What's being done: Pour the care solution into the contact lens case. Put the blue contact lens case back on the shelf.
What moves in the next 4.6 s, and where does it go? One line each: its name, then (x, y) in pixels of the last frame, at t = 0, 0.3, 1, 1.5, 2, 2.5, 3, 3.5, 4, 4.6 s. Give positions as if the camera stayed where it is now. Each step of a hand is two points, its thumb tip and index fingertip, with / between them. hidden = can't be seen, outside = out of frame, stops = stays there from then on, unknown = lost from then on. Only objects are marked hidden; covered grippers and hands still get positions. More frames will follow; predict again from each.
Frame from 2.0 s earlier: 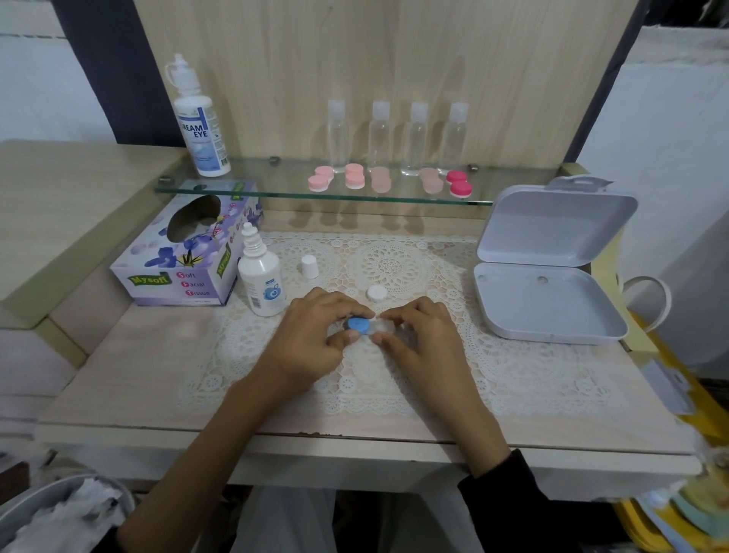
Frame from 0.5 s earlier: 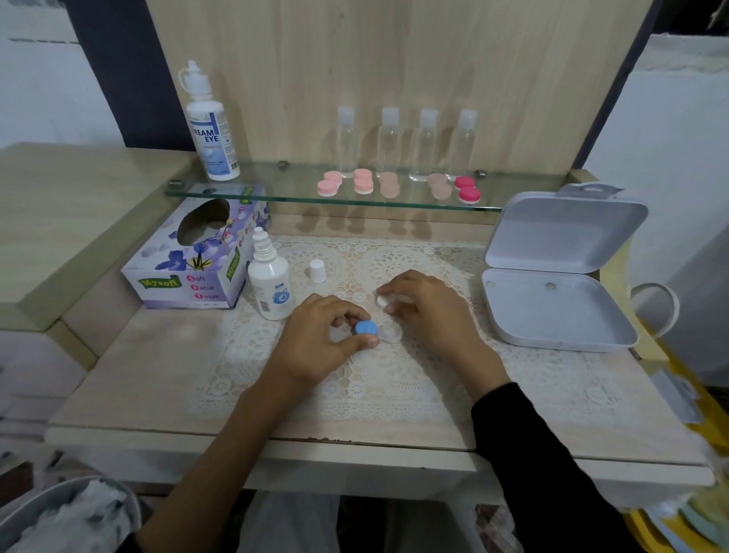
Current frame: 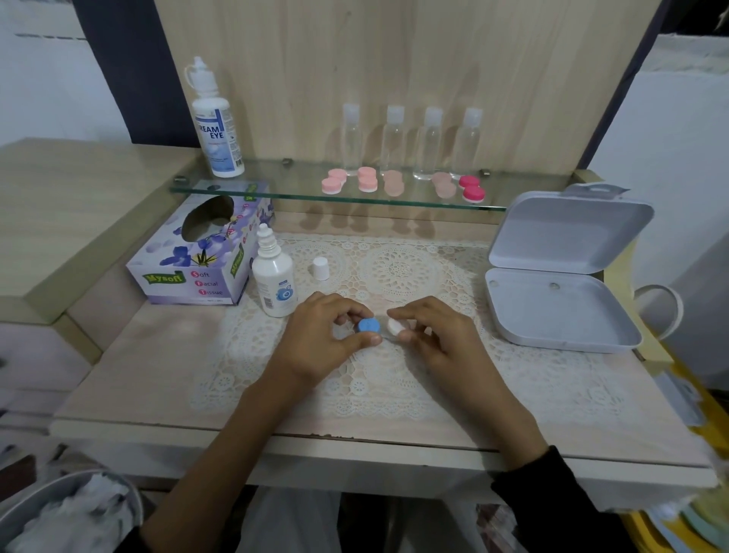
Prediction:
right hand: (400, 330)/(386, 313) (405, 333)/(386, 312) (383, 336)/(388, 305) (381, 336)/(389, 302) (394, 336)/(386, 306) (396, 334)/(388, 313) (390, 334)/(390, 317) (384, 334)/(393, 318) (390, 334)/(389, 316) (391, 335)/(387, 320)

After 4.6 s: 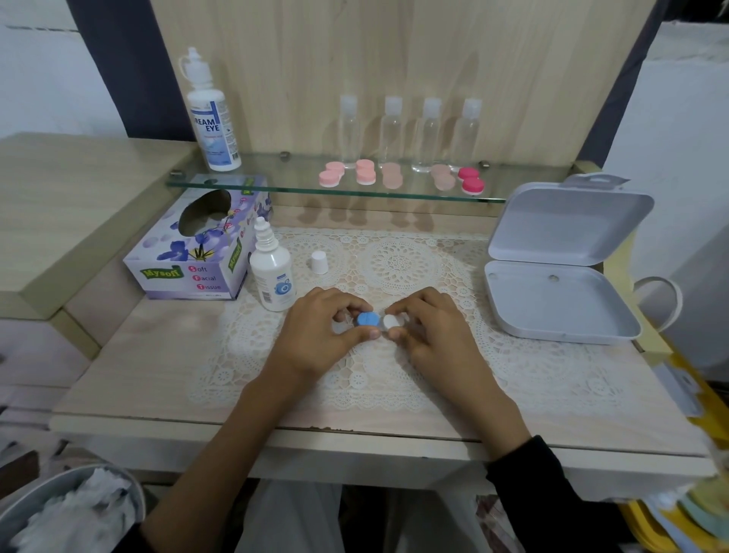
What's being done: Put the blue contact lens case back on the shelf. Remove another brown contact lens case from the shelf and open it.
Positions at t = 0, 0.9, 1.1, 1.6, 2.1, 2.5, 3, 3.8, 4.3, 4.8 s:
blue contact lens case: (379, 322) (390, 312) (393, 311) (426, 196) (418, 172) stops
white lens case cap: (392, 322) (399, 319) (402, 318) (428, 203) (419, 177) stops
brown contact lens case with clear base: (443, 178) (443, 178) (443, 178) (443, 178) (439, 175) (436, 173) (447, 167) (385, 315) stops
brown lens case cap: (441, 171) (441, 171) (441, 171) (441, 171) (442, 167) (442, 164) (443, 160) (374, 312) stops
brown lens case cap: (444, 181) (444, 181) (444, 181) (444, 181) (447, 178) (449, 175) (452, 172) (398, 315) stops
left hand: (381, 329)/(373, 306) (375, 313)/(357, 276) (373, 312)/(357, 275) (373, 315)/(355, 276) (373, 313)/(354, 277) (373, 313)/(354, 274) (373, 312)/(356, 276) (376, 319)/(364, 280) (380, 319)/(377, 302) (378, 320)/(377, 302)
right hand: (391, 329)/(386, 313) (390, 326)/(392, 304) (394, 325)/(393, 311) (418, 205)/(427, 199) (423, 177)/(432, 175) (450, 181)/(453, 182) (459, 165)/(455, 163) (399, 321)/(384, 303) (394, 324)/(385, 304) (401, 321)/(383, 303)

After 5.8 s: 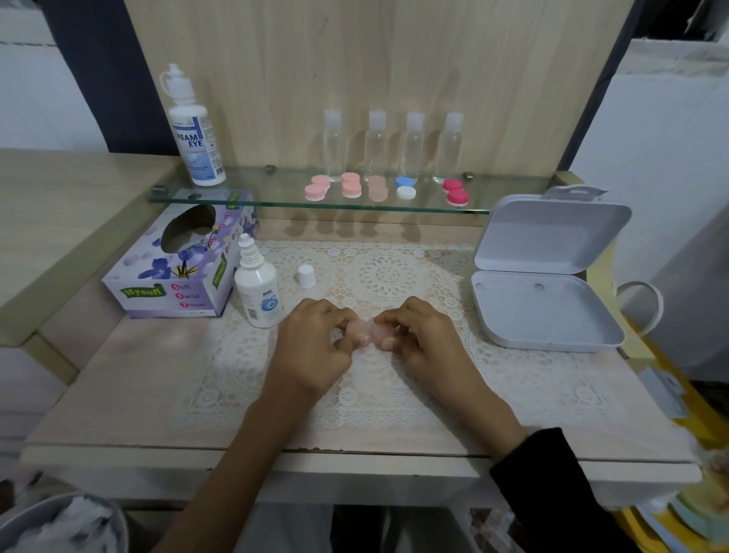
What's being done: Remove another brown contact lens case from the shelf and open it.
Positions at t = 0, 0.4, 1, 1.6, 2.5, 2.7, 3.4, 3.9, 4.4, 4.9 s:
brown lens case cap: (358, 331) (358, 330) (358, 330) (357, 329) (351, 298) stops
left hand: (366, 336)/(358, 323) (369, 335)/(365, 314) (369, 342)/(363, 320) (379, 340)/(359, 311) (348, 302)/(359, 281) (349, 307)/(360, 285) (370, 339)/(362, 321) stops
right hand: (389, 338)/(373, 319) (387, 337)/(373, 318) (388, 336)/(372, 317) (385, 336)/(372, 316) (385, 336)/(372, 315) (383, 336)/(372, 316) (361, 340)/(374, 311) (361, 334)/(380, 325) (362, 334)/(379, 326) (369, 335)/(380, 325)

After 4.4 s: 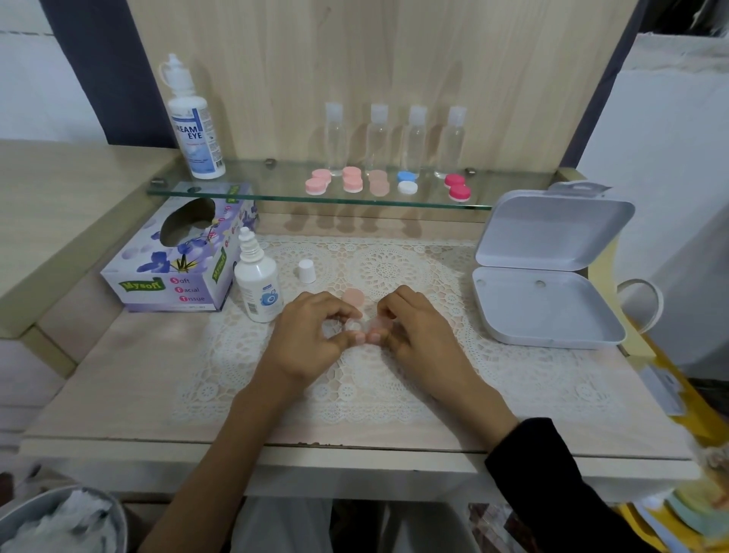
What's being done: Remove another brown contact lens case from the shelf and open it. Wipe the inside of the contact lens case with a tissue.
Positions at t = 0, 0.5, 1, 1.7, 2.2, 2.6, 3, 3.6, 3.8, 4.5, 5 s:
brown contact lens case with clear base: (366, 328) (365, 328) (366, 328) (366, 328) (367, 328) (366, 327) (367, 327) (368, 329) (367, 329) (369, 326) (381, 322)
brown lens case cap: (379, 327) (379, 327) (381, 327) (381, 327) (380, 326) (381, 324) (380, 324) (399, 301) (385, 294) (380, 298) (380, 298)
left hand: (367, 333)/(362, 313) (367, 335)/(362, 313) (367, 336)/(363, 313) (368, 338)/(362, 314) (366, 336)/(362, 313) (368, 336)/(362, 313) (368, 336)/(362, 313) (367, 337)/(363, 313) (366, 336)/(362, 313) (366, 332)/(362, 309) (366, 325)/(348, 280)
right hand: (363, 330)/(379, 321) (369, 331)/(381, 321) (394, 339)/(368, 320) (385, 334)/(373, 317) (373, 329)/(371, 310) (371, 328)/(381, 318) (369, 329)/(384, 320) (396, 307)/(392, 299) (389, 292)/(384, 277) (370, 337)/(375, 313) (385, 333)/(392, 320)

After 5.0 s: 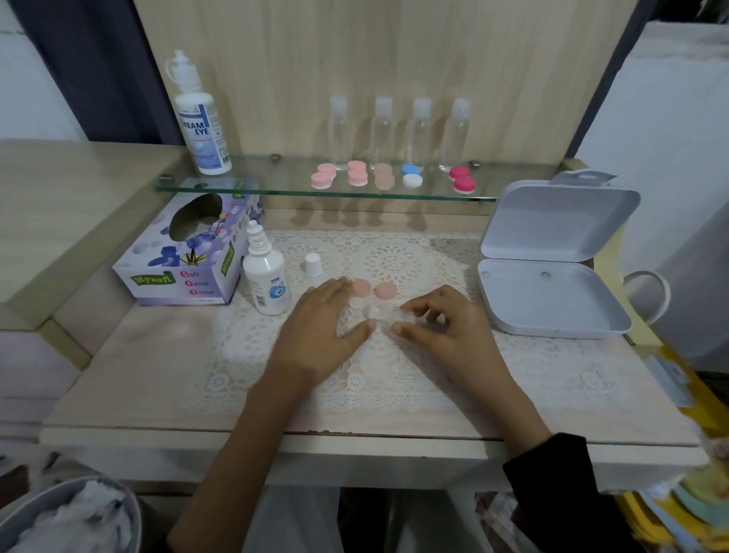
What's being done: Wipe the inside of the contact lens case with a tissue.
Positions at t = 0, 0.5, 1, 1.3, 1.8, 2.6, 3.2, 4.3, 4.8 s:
brown contact lens case with clear base: (387, 314) (446, 305) (526, 279) (523, 280) (522, 279) (521, 275) (381, 315) stops
left hand: (373, 317)/(355, 273) (372, 315)/(354, 271) (372, 316)/(355, 273) (372, 316)/(355, 274) (372, 315)/(355, 273) (373, 315)/(356, 273) (358, 321)/(359, 279) (350, 302)/(357, 286) (196, 266)/(208, 245)
right hand: (392, 324)/(398, 311) (448, 301)/(460, 291) (526, 286)/(536, 271) (531, 294)/(532, 274) (529, 289)/(533, 270) (524, 284)/(534, 265) (388, 318)/(393, 303) (385, 326)/(390, 298) (410, 317)/(406, 290)

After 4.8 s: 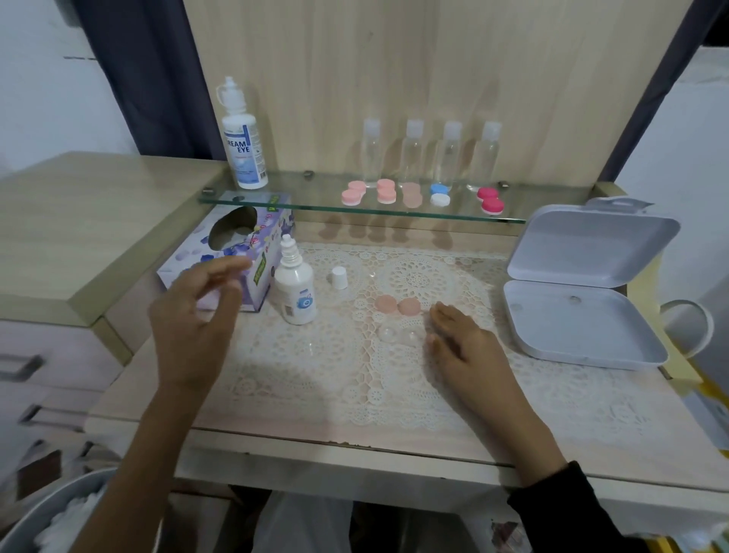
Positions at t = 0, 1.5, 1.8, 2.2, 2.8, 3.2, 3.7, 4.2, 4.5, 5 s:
white tissue: hidden hidden hidden hidden (249, 226) (240, 221) (238, 221) (235, 219) (232, 224) (216, 187)
left hand: (232, 276)/(245, 257) (240, 232)/(236, 237) (236, 234)/(246, 229) (244, 226)/(248, 222) (242, 209)/(237, 210) (228, 197)/(229, 199) (253, 210)/(241, 210) (253, 211)/(244, 188) (224, 201)/(236, 193) (174, 149)/(170, 135)

